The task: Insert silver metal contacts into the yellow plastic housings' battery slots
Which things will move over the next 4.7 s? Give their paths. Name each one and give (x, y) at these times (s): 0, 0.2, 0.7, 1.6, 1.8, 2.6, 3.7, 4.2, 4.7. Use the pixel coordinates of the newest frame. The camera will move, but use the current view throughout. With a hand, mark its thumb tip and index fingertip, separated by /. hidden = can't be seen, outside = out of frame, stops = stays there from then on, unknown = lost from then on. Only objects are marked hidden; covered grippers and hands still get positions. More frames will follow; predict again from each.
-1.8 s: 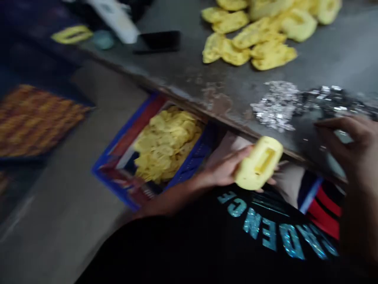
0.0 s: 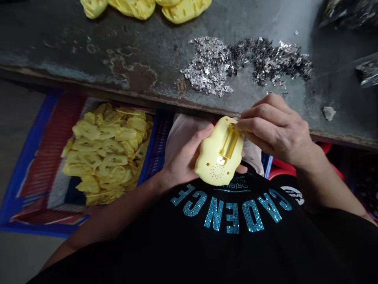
yellow plastic housing: (220, 152) (220, 152) (219, 152) (218, 154) (218, 150) (206, 136) (260, 104) (214, 140) (164, 83)
left hand: (215, 120)/(236, 139) (216, 121)/(236, 141) (216, 125)/(238, 139) (222, 128)/(237, 141) (219, 123)/(236, 138) (197, 106)/(225, 116) (259, 123)/(263, 109) unknown
right hand: (238, 129)/(232, 131) (240, 131)/(236, 133) (239, 132)/(231, 127) (243, 138)/(229, 130) (245, 135)/(232, 124) (224, 116)/(213, 106) (265, 102)/(270, 75) (221, 124)/(220, 112) (240, 77)/(240, 78)

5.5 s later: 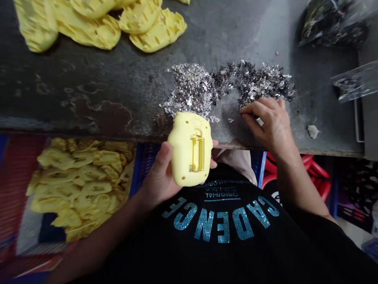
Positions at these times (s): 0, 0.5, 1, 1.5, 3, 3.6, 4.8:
yellow plastic housing: (191, 149) (202, 149) (207, 159) (210, 163) (220, 163) (202, 149) (174, 151)
small silver metal contact: hidden (228, 120) (225, 152) (222, 150) hidden hidden hidden
left hand: (159, 136)/(206, 135) (182, 133)/(216, 132) (192, 145)/(224, 141) (199, 149)/(223, 147) (215, 172)/(214, 143) (185, 138)/(209, 129) (152, 145)/(179, 131)
right hand: (241, 113)/(238, 116) (232, 121)/(227, 120) (226, 154)/(223, 152) (225, 158)/(222, 157) (224, 160)/(228, 133) (253, 130)/(249, 130) (222, 119)/(219, 120)

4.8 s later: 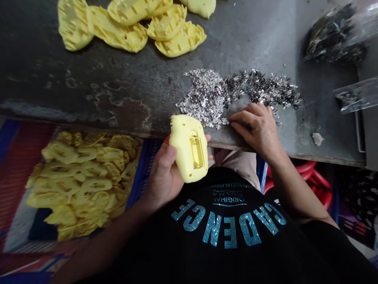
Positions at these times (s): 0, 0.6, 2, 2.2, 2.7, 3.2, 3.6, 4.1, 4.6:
yellow plastic housing: (190, 148) (198, 152) (220, 175) (221, 175) (222, 175) (219, 174) (219, 180) (223, 186) (229, 186)
small silver metal contact: hidden (235, 146) (233, 166) (232, 164) (228, 165) hidden hidden hidden hidden
left hand: (173, 140)/(194, 129) (187, 147)/(200, 132) (220, 161)/(236, 154) (217, 156)/(233, 155) (214, 158)/(229, 153) (212, 157)/(231, 157) (213, 161)/(234, 160) (216, 174)/(238, 159) (229, 192)/(227, 155)
right hand: (232, 122)/(229, 122) (238, 147)/(235, 148) (234, 169)/(235, 166) (229, 170)/(233, 166) (230, 162)/(234, 166) (236, 162)/(232, 166) (237, 171)/(228, 170) (239, 183)/(225, 179) (231, 186)/(228, 154)

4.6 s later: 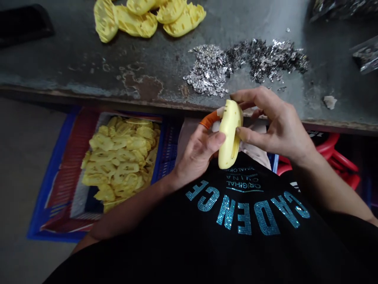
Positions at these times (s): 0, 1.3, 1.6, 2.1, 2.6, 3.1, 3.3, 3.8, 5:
yellow plastic housing: (230, 134) (96, 156) hidden hidden hidden hidden hidden hidden hidden
yellow plastic housing: (186, 21) (181, 24) (184, 14) (226, 113) (232, 121) (235, 131) (234, 134) (235, 133) (240, 139)
small silver metal contact: hidden hidden hidden hidden (261, 100) (248, 111) (247, 114) (250, 116) hidden
left hand: (226, 128)/(228, 111) (94, 151)/(104, 157) (151, 111)/(156, 109) (199, 103)/(226, 107) (219, 103)/(244, 119) (230, 112)/(250, 124) (230, 113)/(250, 125) (231, 116)/(249, 124) (238, 131)/(243, 118)
right hand: (231, 132)/(227, 103) (196, 27)/(192, 31) (203, 39)/(205, 56) (254, 121)/(250, 118) (265, 102)/(263, 104) (250, 120)/(248, 120) (248, 123)/(245, 123) (253, 126)/(246, 121) (247, 128)/(244, 120)

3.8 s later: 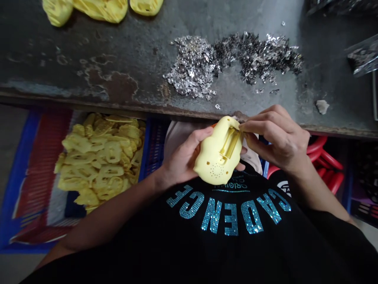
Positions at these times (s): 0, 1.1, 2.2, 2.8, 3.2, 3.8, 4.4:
yellow plastic housing: (219, 151) (226, 157) (128, 102) (188, 136) (213, 145) (214, 146) (215, 141)
small silver metal contact: hidden hidden (218, 107) (216, 111) (221, 128) (219, 131) hidden
left hand: (217, 127)/(239, 133) (224, 146)/(232, 126) (157, 136)/(162, 97) (177, 131)/(206, 111) (197, 132)/(231, 125) (202, 134)/(224, 122) (211, 147)/(217, 126)
right hand: (242, 136)/(234, 132) (235, 139)/(232, 130) (218, 113)/(219, 112) (216, 108)/(222, 114) (223, 129)/(224, 134) (223, 134)/(221, 136) (220, 137)/(216, 111)

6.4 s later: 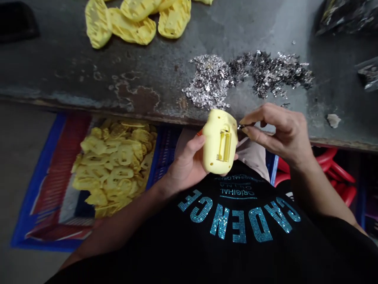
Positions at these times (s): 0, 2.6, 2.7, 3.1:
yellow plastic housing: (174, 18) (177, 30) (172, 27) (210, 92)
left hand: (206, 132)/(227, 127) (113, 168)/(120, 167) (125, 158)/(131, 158) (182, 119)/(190, 107)
right hand: (242, 129)/(240, 128) (182, 24)/(180, 32) (172, 12)/(181, 29) (225, 103)/(228, 102)

